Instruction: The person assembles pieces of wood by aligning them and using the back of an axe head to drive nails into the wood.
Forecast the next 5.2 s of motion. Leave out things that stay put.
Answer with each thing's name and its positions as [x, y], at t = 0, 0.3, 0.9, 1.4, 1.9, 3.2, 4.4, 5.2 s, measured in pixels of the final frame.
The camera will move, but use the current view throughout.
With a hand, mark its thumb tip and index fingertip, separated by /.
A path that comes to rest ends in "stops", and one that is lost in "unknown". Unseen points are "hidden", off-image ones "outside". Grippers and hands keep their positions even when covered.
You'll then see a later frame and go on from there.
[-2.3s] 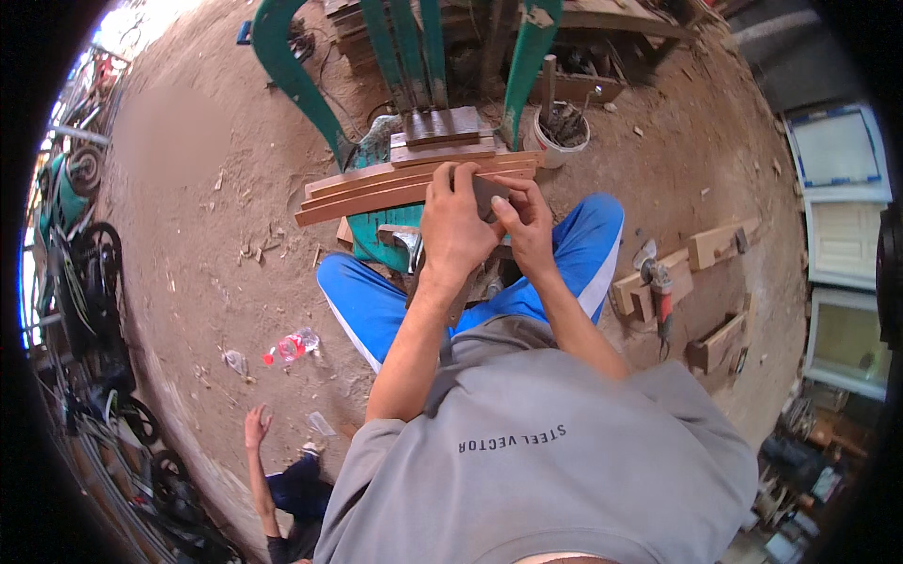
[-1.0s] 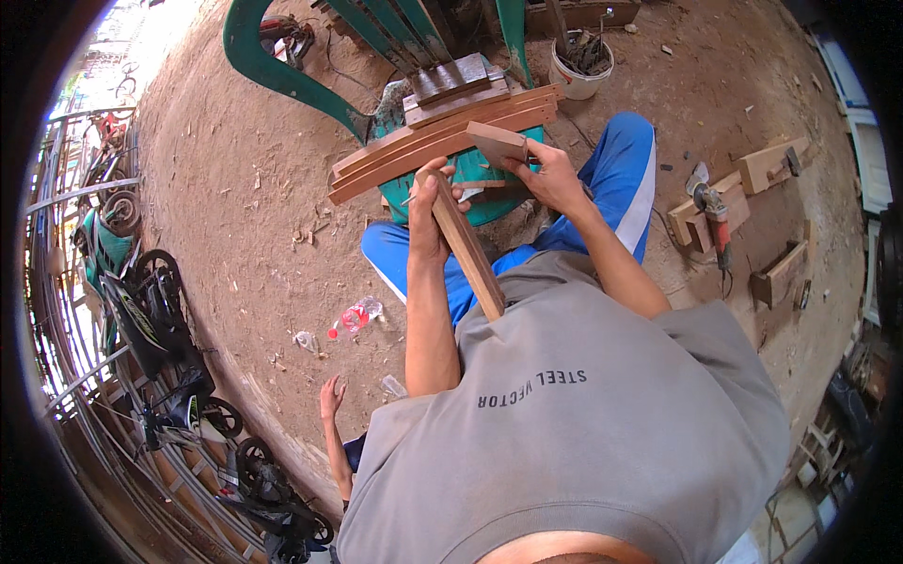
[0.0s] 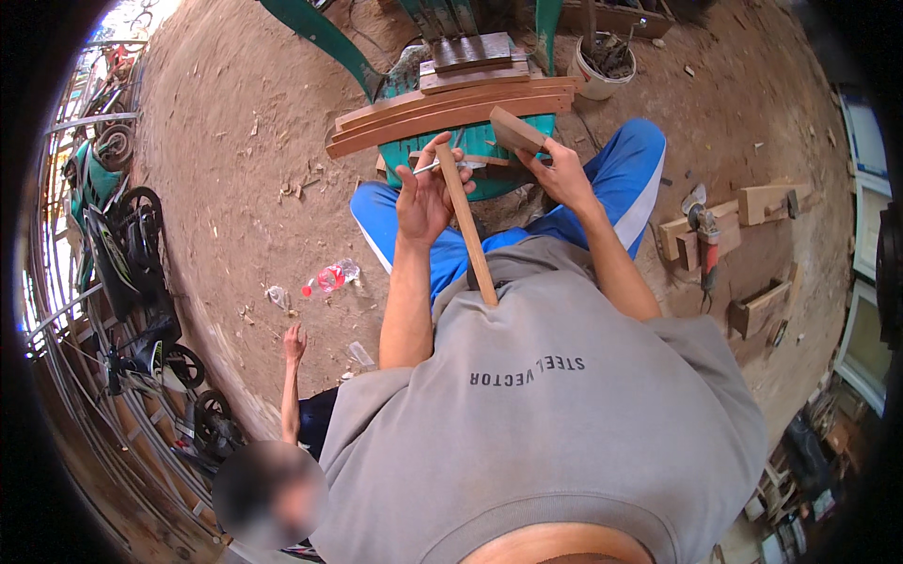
dark wooden board with nails: [467, 226] [470, 224] [473, 228] [478, 225] [483, 217] [487, 212] [456, 219] [456, 197]
light reddish wooden board: [518, 133] [517, 133] [521, 134] [521, 136] [518, 136] [550, 151] [506, 156] [525, 167]
left hand: [392, 169]/[448, 135] [392, 168]/[451, 140] [392, 171]/[454, 141] [408, 164]/[464, 138] [451, 139]/[475, 135] [543, 139]/[487, 109] [420, 135]/[488, 128] [419, 135]/[482, 131]
right hand: [524, 154]/[528, 138] [524, 155]/[528, 139] [524, 154]/[528, 141] [524, 155]/[529, 139] [527, 156]/[532, 137] [542, 168]/[542, 128] [505, 167]/[516, 142] [540, 184]/[544, 165]

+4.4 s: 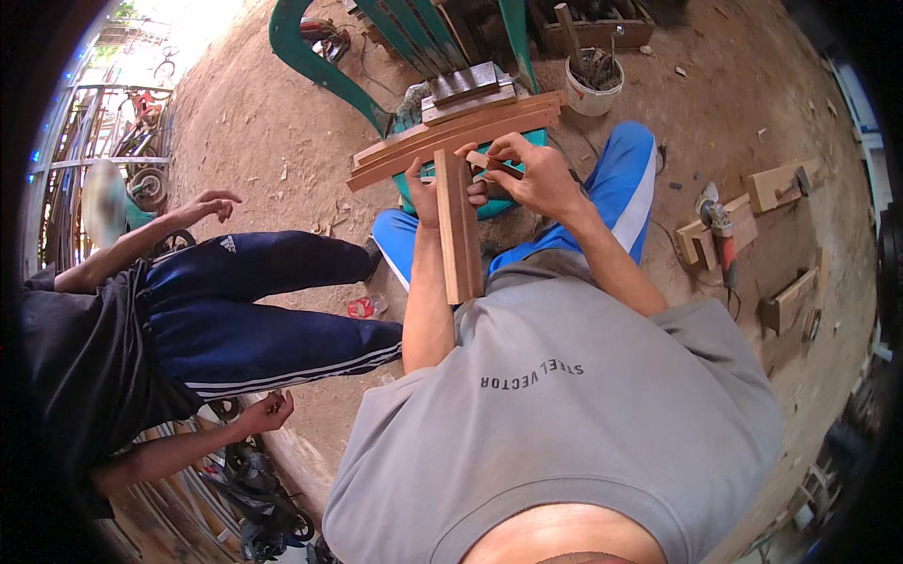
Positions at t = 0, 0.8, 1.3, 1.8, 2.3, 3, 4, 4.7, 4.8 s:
dark wooden board with nails: [457, 228] [462, 214] [490, 199] [491, 201] [474, 198] [476, 192] [477, 213] [501, 230] [506, 229]
light reddish wooden board: [491, 164] [523, 181] [582, 172] [569, 174] [532, 142] [528, 139] [538, 131] [541, 135] [544, 136]
left hand: [418, 156]/[477, 145] [424, 161]/[479, 152] [469, 144]/[521, 149] [481, 144]/[513, 141] [455, 139]/[484, 134] [499, 191]/[515, 177] [500, 136]/[511, 149] [463, 150]/[485, 157] [468, 151]/[493, 152]
right hand: [492, 174]/[498, 149] [538, 194]/[540, 176] [590, 167]/[594, 156] [587, 184]/[582, 164] [570, 167]/[554, 143] [565, 157]/[556, 137] [575, 169]/[575, 154] [567, 144]/[588, 111] [567, 145]/[589, 114]

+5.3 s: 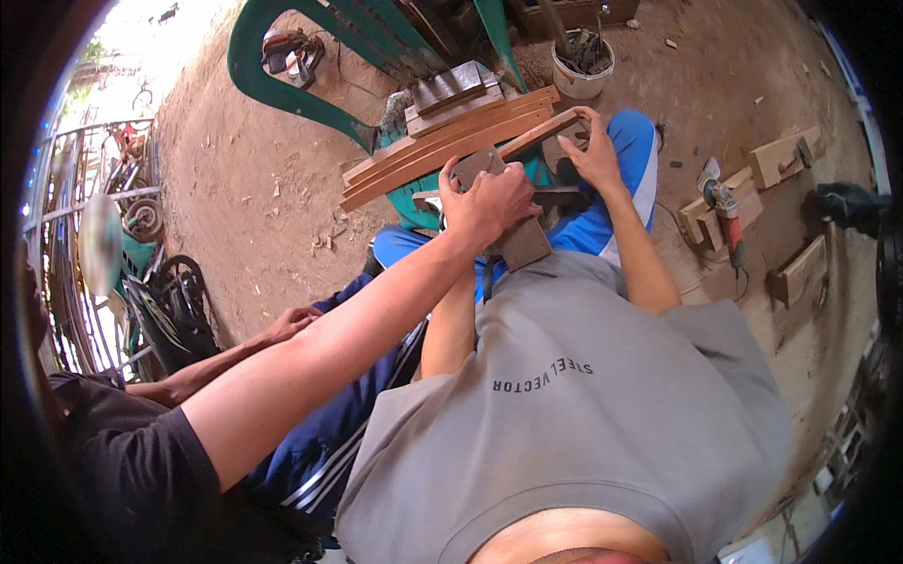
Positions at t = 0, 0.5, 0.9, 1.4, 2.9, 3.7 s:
dark wooden board with nails: [514, 234] [530, 223] [525, 225] [518, 204] stops
light reddish wooden board: [540, 134] [545, 131] [547, 133] [550, 133] [557, 130] [557, 128]
left hand: [458, 168]/[498, 162] [487, 170]/[501, 160] [486, 164]/[475, 155] [490, 158]/[478, 153] [494, 154]/[476, 158] [495, 151]/[474, 154]
right hand: [565, 138]/[581, 108] [568, 135]/[582, 110] [568, 127]/[582, 113] [575, 123]/[587, 112] [583, 117]/[591, 113] [584, 116]/[592, 113]

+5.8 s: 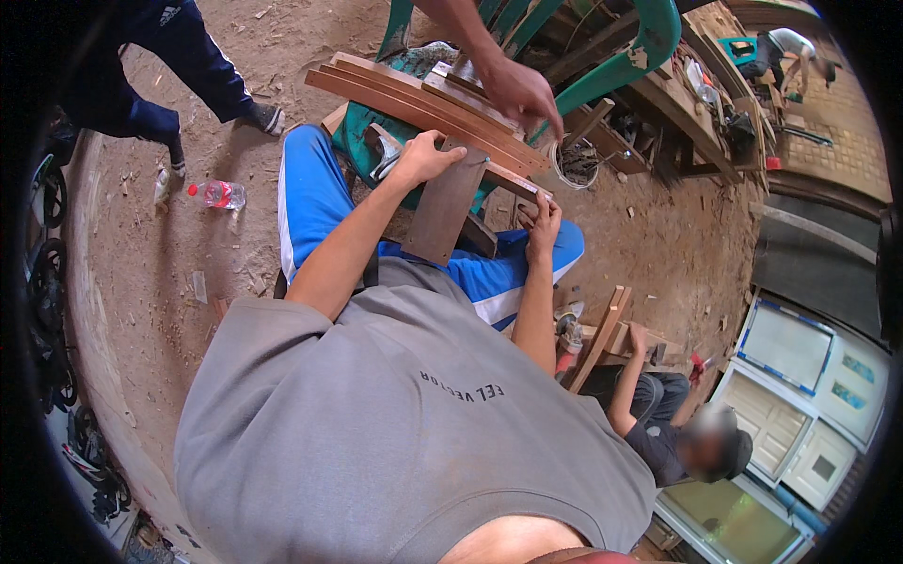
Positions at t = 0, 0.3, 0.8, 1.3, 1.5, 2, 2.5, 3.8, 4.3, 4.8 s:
left hand: [467, 153]/[443, 137] [466, 153]/[444, 139] [467, 153]/[445, 138] [466, 152]/[445, 139] [466, 151]/[447, 139] [468, 154]/[453, 140] [466, 155]/[452, 142] [454, 154]/[447, 150] [451, 160]/[445, 156] [458, 164]/[455, 156]
right hand: [544, 194]/[546, 197] [544, 194]/[546, 197] [544, 193]/[545, 198] [544, 193]/[544, 198] [544, 193]/[544, 198] [544, 193]/[544, 199] [542, 194]/[543, 198] [530, 195]/[544, 199] [490, 214]/[543, 189] [493, 208]/[543, 195]

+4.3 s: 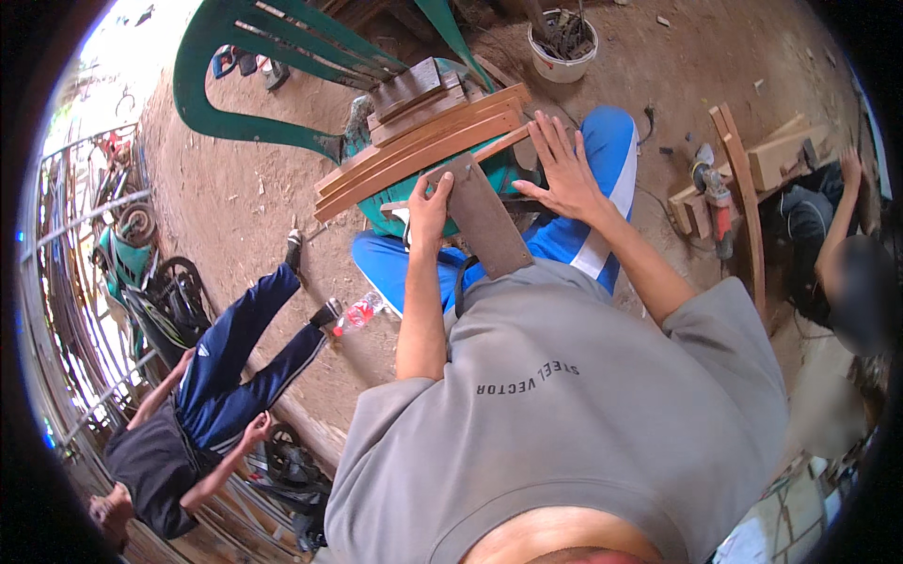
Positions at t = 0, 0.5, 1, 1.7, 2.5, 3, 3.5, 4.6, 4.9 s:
dark wooden board with nails: [483, 217] [487, 222] [496, 223] [505, 226] [503, 223] [505, 223] [501, 227] [470, 232] [448, 237]
light reddish wooden board: [499, 144] [505, 145] [510, 146] [507, 145] [510, 147] [500, 149] [502, 153] [512, 161] [489, 152]
left hand: [452, 176]/[450, 172] [456, 177]/[452, 170] [465, 179]/[458, 173] [480, 183]/[470, 172] [486, 187]/[476, 174] [486, 190]/[475, 174] [481, 191]/[466, 167] [430, 179]/[436, 167] [397, 184]/[409, 169]
right hand: [521, 184]/[537, 122] [517, 179]/[543, 125] [522, 174]/[550, 126] [535, 168]/[556, 133] [549, 150]/[547, 126] [540, 154]/[533, 133] [535, 155]/[525, 139] [530, 168]/[525, 153] [513, 161]/[506, 145]

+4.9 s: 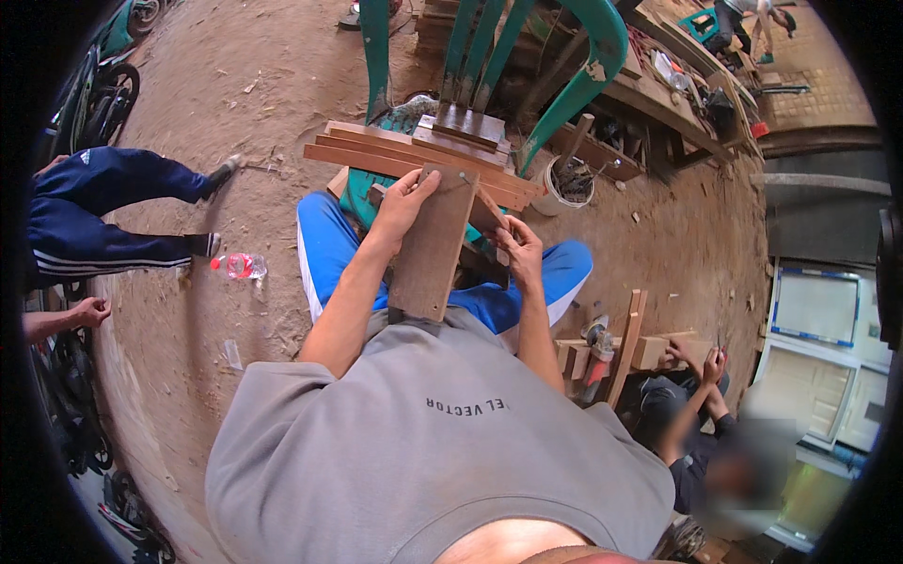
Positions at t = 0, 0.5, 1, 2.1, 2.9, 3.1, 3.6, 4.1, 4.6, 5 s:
dark wooden board with nails: [433, 244] [430, 242] [414, 244] [389, 249] [398, 251] [393, 256] [401, 235] [394, 215] [413, 204] [396, 199]
light reddish wooden board: [488, 211] [482, 204] [472, 208] [453, 205] [461, 209] [460, 210] [463, 211] [447, 198] stops
axe with wooden handle: [381, 197] [381, 197] [381, 197] [381, 197] [381, 197] [381, 197] [444, 246] [434, 236] [458, 277] [560, 244]
left hand: [440, 174]/[446, 173] [445, 176]/[441, 157] [438, 177]/[416, 151] [437, 196]/[410, 170] [456, 202]/[424, 177] [452, 204]/[421, 183] [468, 196]/[424, 152] [468, 184]/[438, 136] [482, 185]/[454, 135] [470, 189]/[449, 139]
right hand: [501, 230]/[502, 216] [489, 219]/[492, 205] [482, 222]/[486, 207] [467, 221]/[473, 206] [472, 224]/[477, 208] [470, 226]/[477, 209] [453, 267]/[469, 236] [461, 261]/[467, 246] [503, 336]/[505, 320] [533, 331]/[533, 318]

